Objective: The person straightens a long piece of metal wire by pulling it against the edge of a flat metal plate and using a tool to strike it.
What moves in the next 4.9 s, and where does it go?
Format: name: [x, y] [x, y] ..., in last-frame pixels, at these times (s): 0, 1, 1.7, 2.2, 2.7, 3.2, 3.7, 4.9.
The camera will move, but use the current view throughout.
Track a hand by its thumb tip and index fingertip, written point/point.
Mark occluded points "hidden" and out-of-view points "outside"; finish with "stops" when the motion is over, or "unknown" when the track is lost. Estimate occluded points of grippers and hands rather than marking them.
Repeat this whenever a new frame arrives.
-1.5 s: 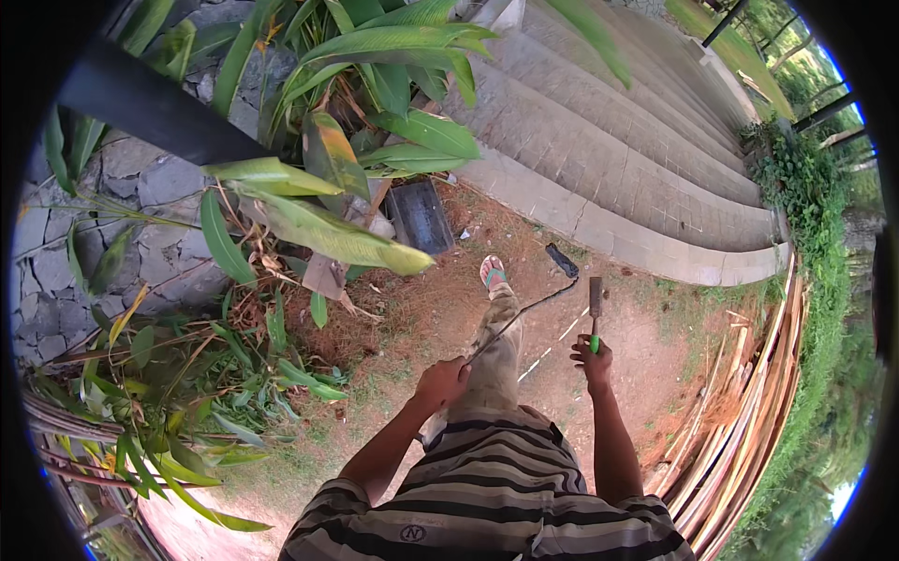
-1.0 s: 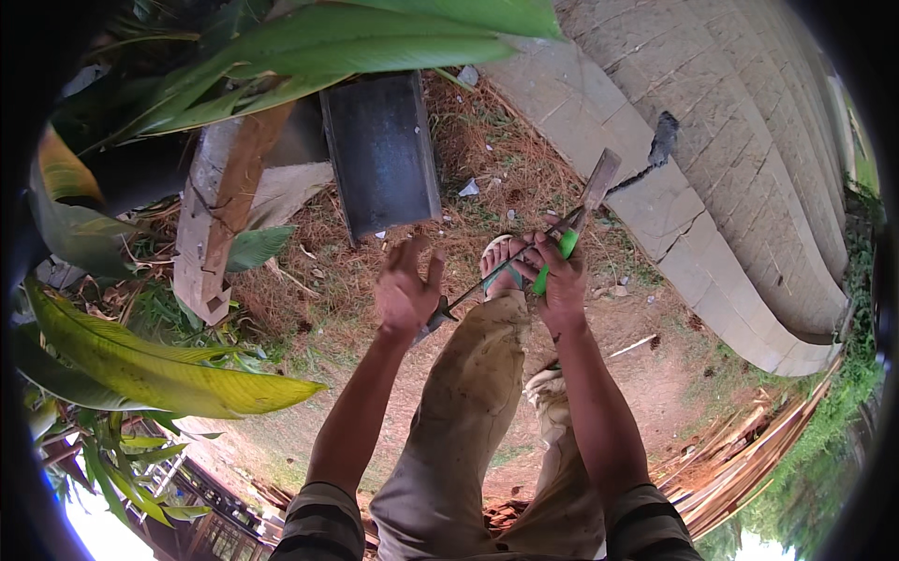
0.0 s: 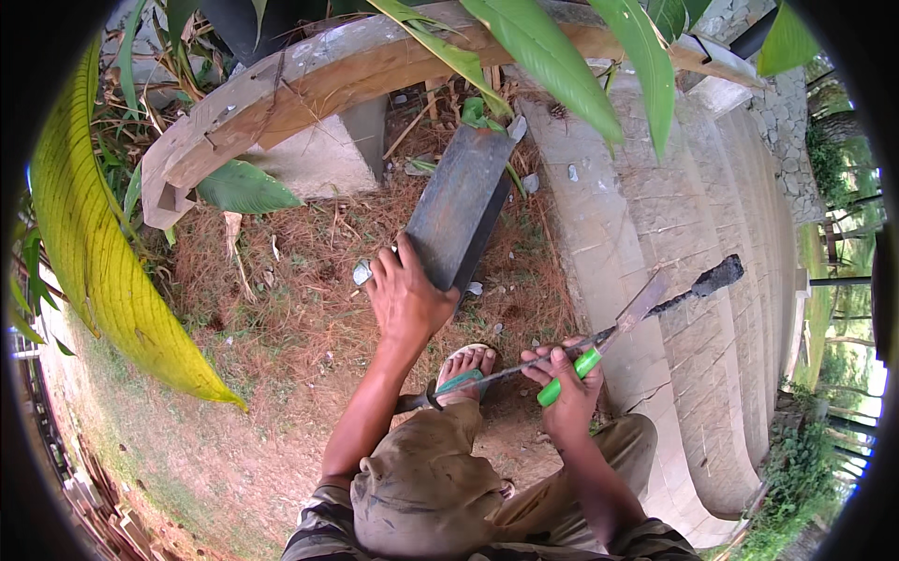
dark metal channel plate: [458, 208] [452, 274] stops
paint roller with long metal wire shaft: [548, 359] [439, 351] [415, 323] [415, 323] [422, 329] stops
green-handled chisel: [608, 338] [501, 330] [649, 331] [665, 340] [657, 350] [615, 349] [605, 345] [499, 291]
left hand: [448, 290]/[396, 235] [370, 399]/[351, 418] [350, 389]/[338, 413] [349, 395]/[334, 417] [357, 401]/[348, 417] [357, 396]/[347, 413] [351, 392]/[342, 403] [345, 394]/[337, 402]
right hand: [556, 353]/[567, 343] [473, 377]/[475, 366] [585, 377]/[578, 338] [578, 359]/[558, 344] [566, 366]/[551, 343] [541, 346]/[535, 334] [526, 339]/[526, 334] [513, 326]/[525, 327]

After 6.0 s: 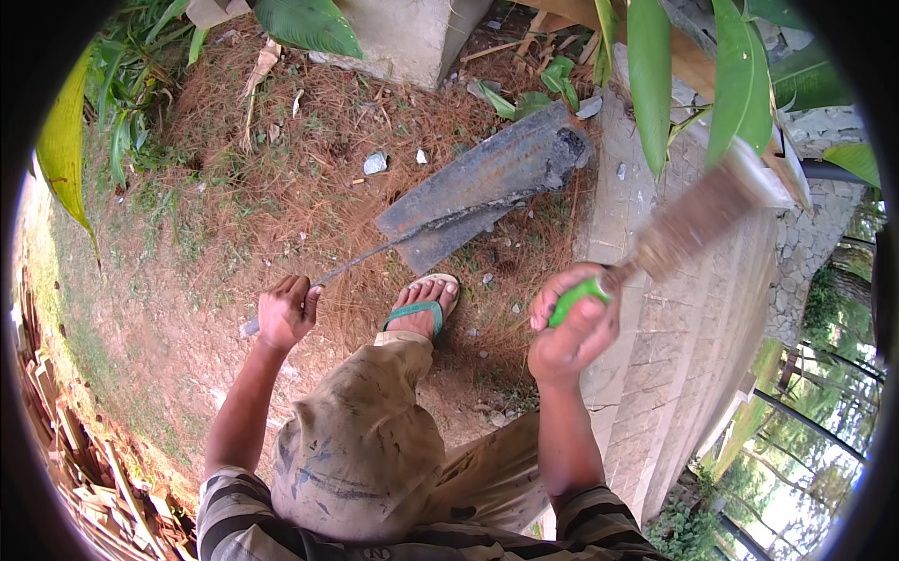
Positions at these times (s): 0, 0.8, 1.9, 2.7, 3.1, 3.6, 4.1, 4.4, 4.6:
paint roller with long metal wire shaft: [421, 230] [430, 236] [433, 249] [434, 246] [440, 242] [442, 241] stops
green-handled chisel: [656, 251] [531, 214] [704, 312] [507, 221] [510, 213] [522, 215] [550, 192] [497, 221] [594, 206]
left hand: [319, 284]/[305, 294] [336, 305]/[321, 314] [356, 318]/[338, 343] [360, 318]/[342, 343] [373, 309]/[351, 333] [374, 309]/[351, 337] [382, 292]/[359, 320] [393, 297]/[379, 317] [385, 293]/[367, 318]
right hand: [592, 293]/[563, 283] [524, 270]/[521, 281] [600, 298]/[568, 287] [506, 276]/[509, 284] [500, 261]/[510, 269] [510, 276]/[510, 286] [527, 265]/[519, 278] [507, 262]/[516, 272] [554, 264]/[534, 271]

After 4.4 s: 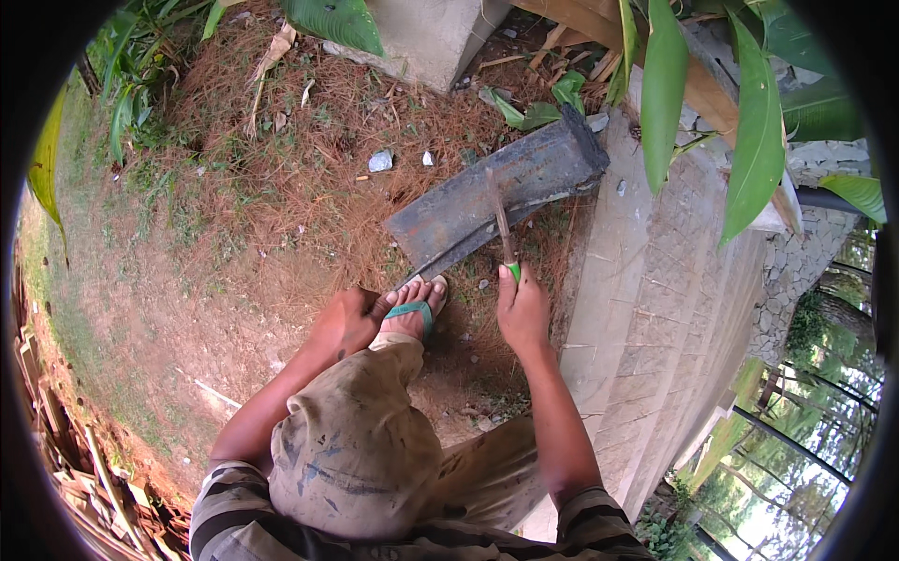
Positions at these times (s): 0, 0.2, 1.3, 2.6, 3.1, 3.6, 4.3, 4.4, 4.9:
paint roller with long metal wire shaft: [457, 244] [451, 240] [465, 236] [450, 247] [444, 245] [433, 250] [438, 244] [438, 246] [428, 245]
green-handled chisel: [503, 227] [603, 221] [518, 247] [621, 246] [467, 243] [458, 248] [428, 269] [508, 246] [567, 225]
left hand: [395, 296]/[378, 316] [387, 292]/[366, 316] [404, 279]/[379, 305] [382, 302]/[355, 330] [375, 301]/[348, 326] [370, 306]/[347, 333] [370, 302]/[345, 336] [372, 302]/[346, 335] [347, 304]/[328, 325]
right hand: [511, 269]/[518, 278] [562, 275]/[540, 280] [502, 286]/[504, 289] [597, 280]/[554, 278] [483, 276]/[463, 309] [470, 295]/[452, 317] [466, 303]/[471, 318] [513, 298]/[499, 312] [549, 274]/[531, 287]

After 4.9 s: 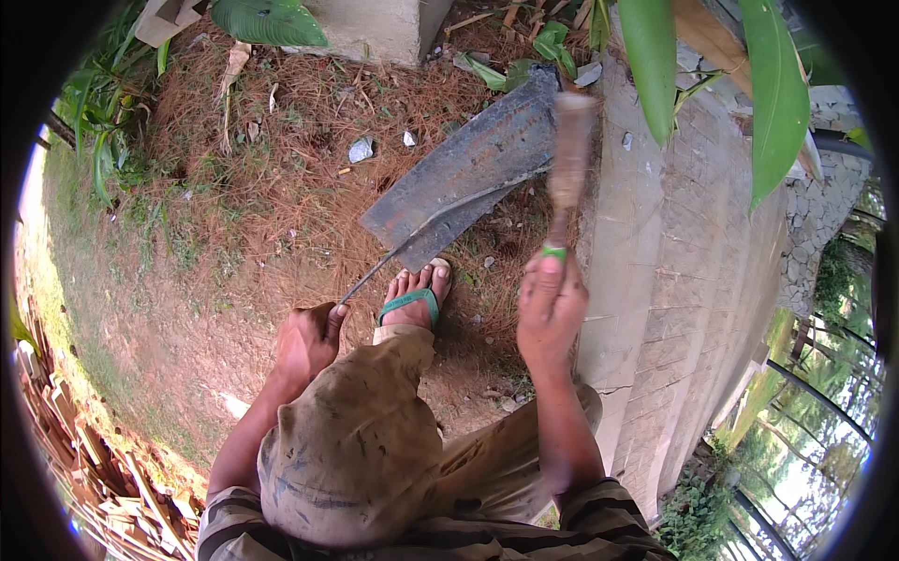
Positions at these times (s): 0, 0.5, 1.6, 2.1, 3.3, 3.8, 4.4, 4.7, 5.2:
paint roller with long metal wire shaft: [421, 230] [424, 230] [419, 243] [420, 243] [423, 241] [417, 241] [417, 245] [417, 245] [415, 253]
green-handled chisel: [565, 194] [630, 214] [547, 220] [496, 211] [476, 227] [499, 217] [450, 234] [526, 225] [596, 219]
left hand: [343, 304]/[330, 326] [341, 295]/[329, 304] [324, 284]/[303, 300] [326, 288]/[302, 303] [321, 291]/[300, 306] [315, 300]/[294, 316] [324, 294]/[301, 309] [337, 290]/[313, 307] [308, 312]/[287, 328]
right hand: [549, 253]/[533, 267] [592, 255]/[556, 264] [516, 261]/[520, 269] [502, 258]/[511, 273] [495, 264]/[479, 291] [496, 271]/[481, 296] [463, 282]/[462, 295] [508, 276]/[486, 286] [567, 275]/[536, 286]

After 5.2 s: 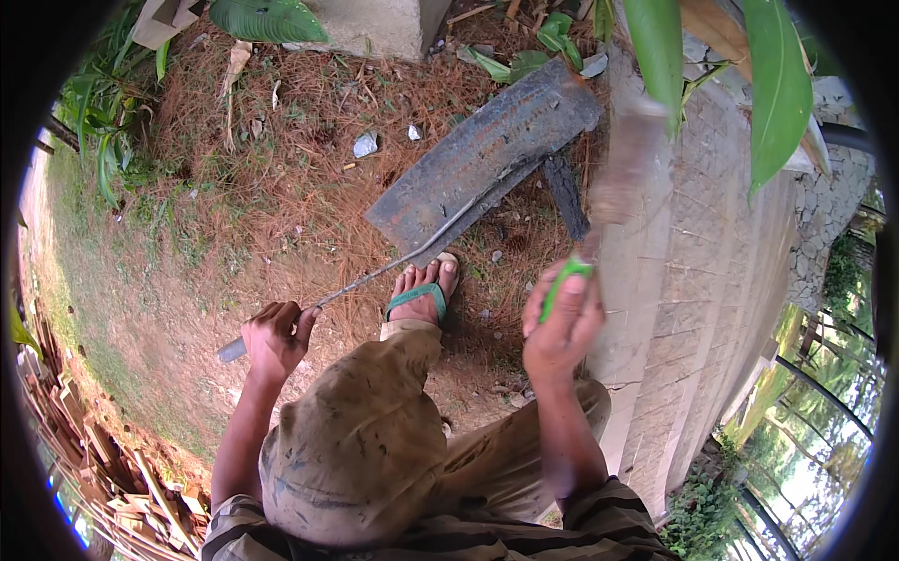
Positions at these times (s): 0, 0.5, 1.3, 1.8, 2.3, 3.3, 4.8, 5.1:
paint roller with long metal wire shaft: [423, 248] [423, 248] [424, 251] [428, 251] [424, 252] [437, 256] [381, 178] [381, 170]
green-handled chisel: [607, 213] [624, 208] [636, 194] [487, 204] [411, 248] [512, 199] [548, 161] [632, 204]
left hand: [314, 308]/[294, 324] [316, 310]/[295, 324] [314, 313]/[295, 329] [316, 314]/[298, 329] [317, 319]/[299, 333] [332, 341]/[316, 370] [251, 245]/[239, 263] [260, 229]/[249, 238]
right hand: [578, 272]/[546, 282] [587, 244]/[548, 262] [582, 245]/[550, 255] [495, 252]/[489, 272] [454, 279]/[459, 286] [501, 249]/[523, 255] [550, 226]/[551, 245] [574, 245]/[577, 233]

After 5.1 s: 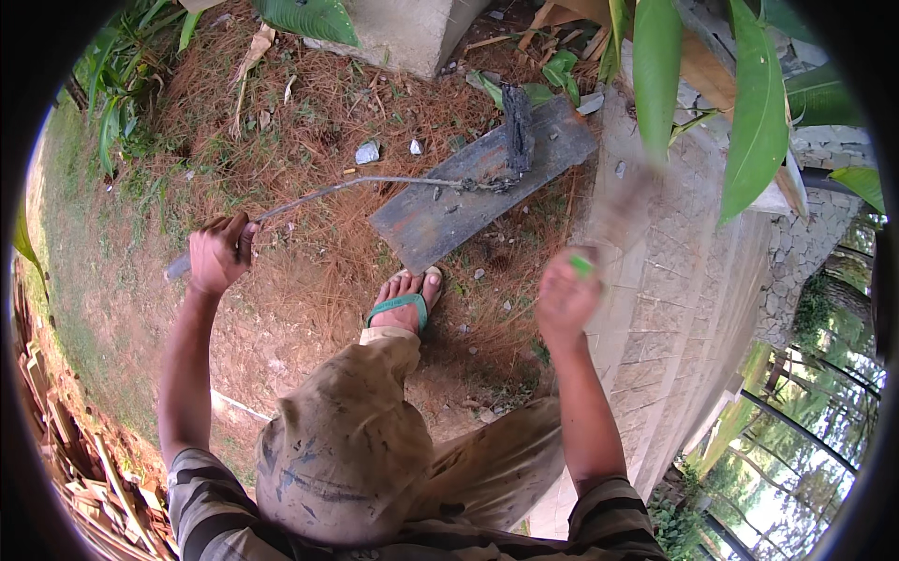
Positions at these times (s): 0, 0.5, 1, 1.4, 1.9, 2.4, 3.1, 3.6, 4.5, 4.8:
paint roller with long metal wire shaft: [378, 178] [383, 190] [370, 177] [373, 175] [374, 205] [375, 213] [372, 216] [376, 220] [414, 254] [410, 256]
green-handled chisel: [611, 229] [510, 204] [517, 190] [514, 199] [490, 211] [527, 238] [536, 256] [510, 241] [477, 242] [439, 257]
left hand: [254, 220]/[240, 228] [261, 230]/[248, 240] [246, 213]/[232, 222] [247, 209]/[234, 217] [256, 262]/[243, 272] [269, 274]/[256, 286] [274, 283]/[261, 299] [289, 297]/[281, 302] [320, 320]/[308, 329] [318, 323]/[307, 333]
right hand: [558, 261]/[559, 252] [518, 247]/[531, 259] [530, 234]/[546, 238] [517, 244]/[530, 254] [496, 265]/[503, 274] [518, 282]/[491, 302] [503, 301]/[481, 317] [503, 292]/[488, 310] [475, 290]/[491, 293] [454, 298]/[474, 302]

